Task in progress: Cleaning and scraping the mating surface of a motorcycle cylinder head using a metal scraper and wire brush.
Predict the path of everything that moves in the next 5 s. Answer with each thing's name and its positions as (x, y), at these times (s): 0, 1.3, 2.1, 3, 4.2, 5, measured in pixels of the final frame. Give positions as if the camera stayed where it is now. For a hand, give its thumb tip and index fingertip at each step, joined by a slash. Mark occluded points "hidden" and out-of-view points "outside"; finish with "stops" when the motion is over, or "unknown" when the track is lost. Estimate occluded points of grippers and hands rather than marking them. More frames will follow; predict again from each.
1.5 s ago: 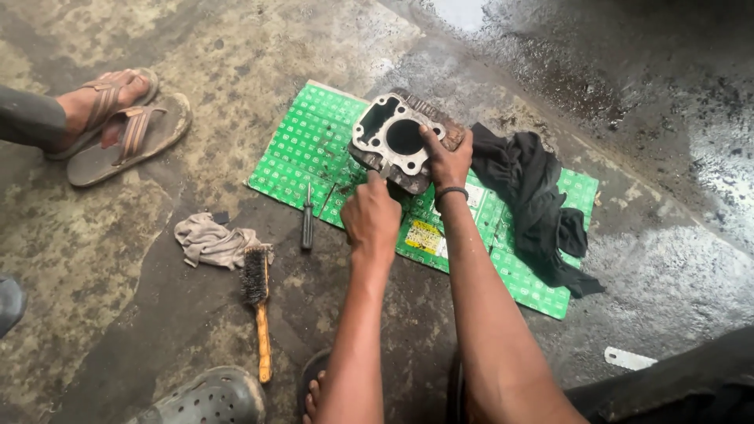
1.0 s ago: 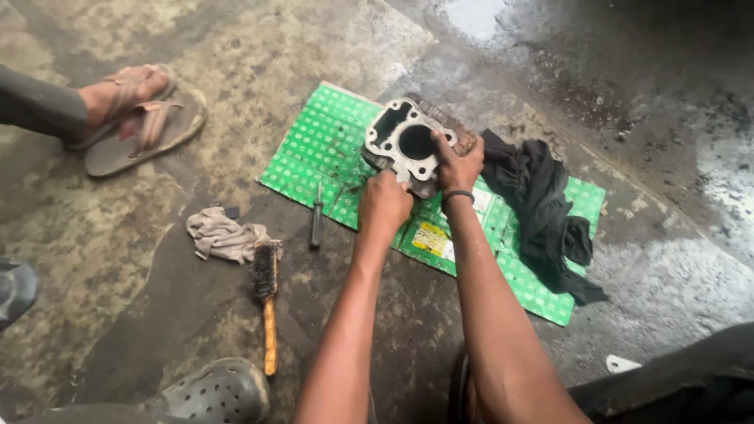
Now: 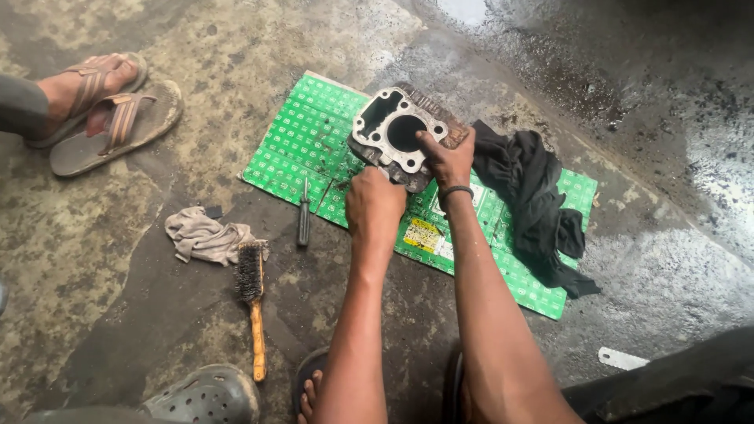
left hand: (390, 188)/(385, 192) (386, 168)/(390, 180) (393, 169)/(393, 181) (383, 180)/(382, 183) (388, 190)/(384, 186) (393, 178)/(391, 188)

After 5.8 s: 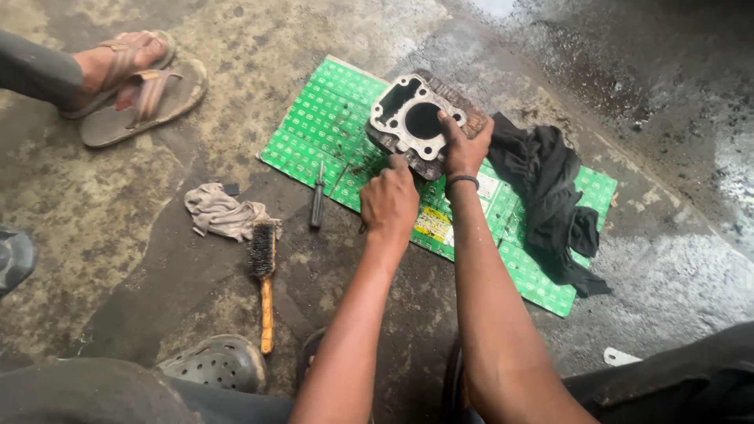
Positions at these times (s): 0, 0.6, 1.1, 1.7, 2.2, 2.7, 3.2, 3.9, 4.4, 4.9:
flat metal scraper blade: (401, 158) (424, 178) (399, 148) (410, 163) (408, 162) (407, 161) (402, 179) (393, 204) (400, 171) (408, 179)
left hand: (400, 168)/(397, 169) (419, 167)/(417, 180) (394, 166)/(393, 161) (413, 165)/(406, 177) (402, 161)/(402, 165) (406, 163)/(400, 168) (409, 161)/(406, 165) (405, 174)/(408, 188) (399, 179)/(396, 182) (409, 187)/(405, 190)
right hand: (443, 114)/(469, 109) (443, 116)/(471, 115) (449, 113)/(469, 114) stops

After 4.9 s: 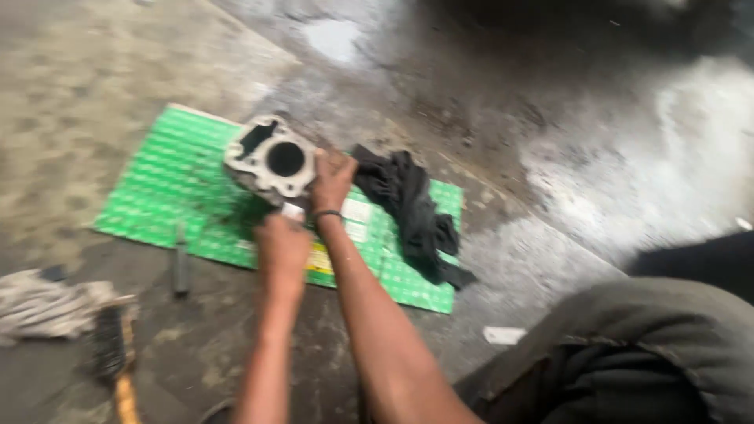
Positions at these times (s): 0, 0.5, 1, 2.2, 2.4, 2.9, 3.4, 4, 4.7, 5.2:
finned metal cylinder block: (280, 160) (291, 157) (295, 155) (296, 159) (296, 159) (290, 161) (297, 155) stops
flat metal scraper blade: (291, 213) (292, 196) (309, 209) (291, 214) (292, 212) (291, 210) (249, 184) (277, 207) (267, 196) (273, 203)
left hand: (293, 220)/(290, 224) (297, 203)/(291, 210) (313, 213)/(304, 222) (297, 210)/(298, 233) (298, 211)/(297, 232) (292, 213)/(277, 220) (243, 186)/(249, 195) (265, 208)/(270, 211) (258, 197)/(262, 197) (267, 205)/(271, 207)
right hand: (320, 148)/(337, 152) (328, 147)/(345, 152) (328, 145)/(347, 152) (309, 134)/(338, 137) (309, 134)/(339, 138) (308, 142)/(338, 140) (315, 139)/(346, 142) stops

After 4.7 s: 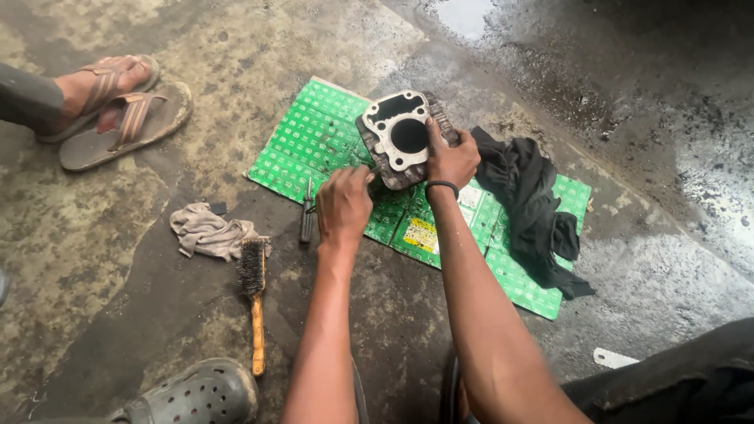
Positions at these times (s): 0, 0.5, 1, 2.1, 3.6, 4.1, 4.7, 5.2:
flat metal scraper blade: (370, 173) (374, 180) (375, 195) (340, 162) (371, 182) (373, 188) (379, 180) (365, 164)
left hand: (362, 173)/(365, 173) (368, 181)/(371, 183) (375, 191)/(371, 196) (350, 162)/(345, 171) (381, 194)/(373, 180) (386, 193)/(367, 182) (390, 188)/(375, 185) (369, 168)/(361, 159)
right hand: (427, 121)/(453, 131) (428, 120)/(454, 132) (426, 124)/(452, 135) (425, 123)/(448, 136) (383, 187)/(459, 159) (414, 158)/(459, 151) (419, 145)/(448, 140) (424, 143)/(454, 141)

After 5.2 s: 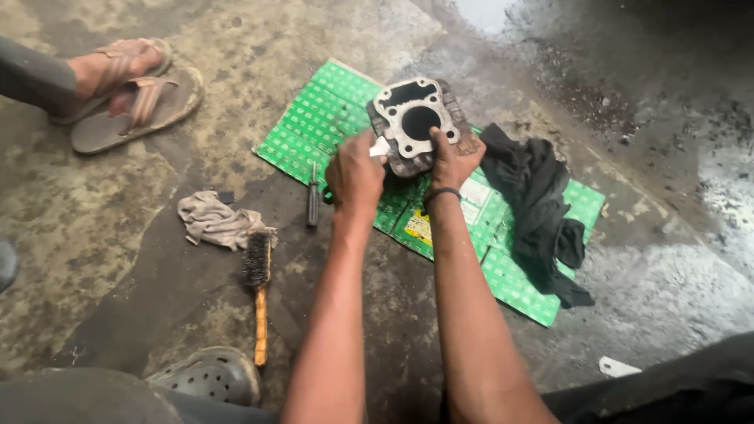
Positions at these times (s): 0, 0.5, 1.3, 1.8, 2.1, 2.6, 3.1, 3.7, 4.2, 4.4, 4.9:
flat metal scraper blade: (378, 148) (409, 181) (392, 167) (332, 200) (339, 197) (353, 165) (326, 139) (300, 152) (363, 137) (323, 118) (317, 123)
left hand: (382, 153)/(374, 144) (394, 163)/(398, 163) (390, 174)/(380, 175) (390, 161)/(377, 159) (389, 156)/(379, 155) (367, 148)/(364, 148) (330, 157)/(320, 134) (317, 146)/(312, 134) (346, 129)/(332, 122) (321, 122)/(306, 117) (319, 122)/(306, 118)
right hand: (440, 130)/(471, 128) (438, 126)/(467, 128) (438, 126)/(466, 126) (437, 127)/(465, 122) (437, 125)/(466, 120) (437, 128)/(468, 124) (458, 137)/(490, 149) (414, 105)/(445, 81) (415, 105)/(447, 84) stops

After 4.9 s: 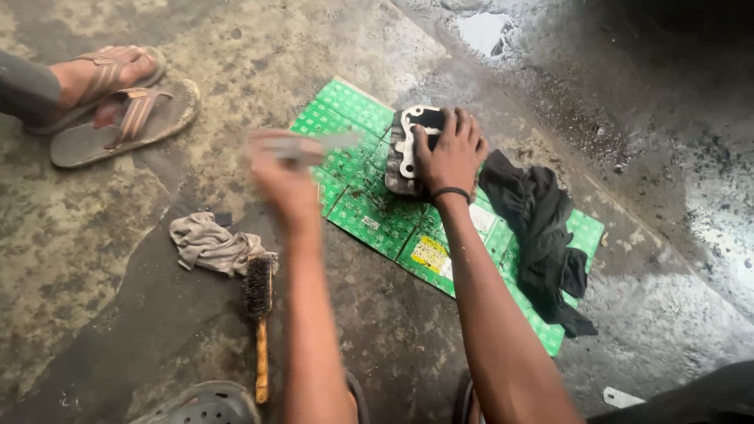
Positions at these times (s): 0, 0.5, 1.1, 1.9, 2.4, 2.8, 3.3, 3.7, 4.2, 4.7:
flat metal scraper blade: (316, 144) (364, 165) (324, 132) (349, 128) (357, 139) (377, 150) (339, 142) (368, 143) (373, 140) (385, 153)
left hand: (318, 142)/(303, 137) (349, 150)/(336, 145) (329, 132)/(330, 135) (312, 97)/(323, 96) (303, 96)/(331, 125) (307, 107)/(335, 129) (280, 116)/(319, 138) (313, 111)/(334, 139) (317, 104)/(336, 131) (335, 107)/(346, 138)
right hand: (417, 129)/(447, 109) (419, 128)/(449, 108) (418, 127)/(448, 109) (419, 129)/(449, 109) (418, 128)/(452, 109) (418, 127)/(452, 109) (422, 127)/(467, 110) stops

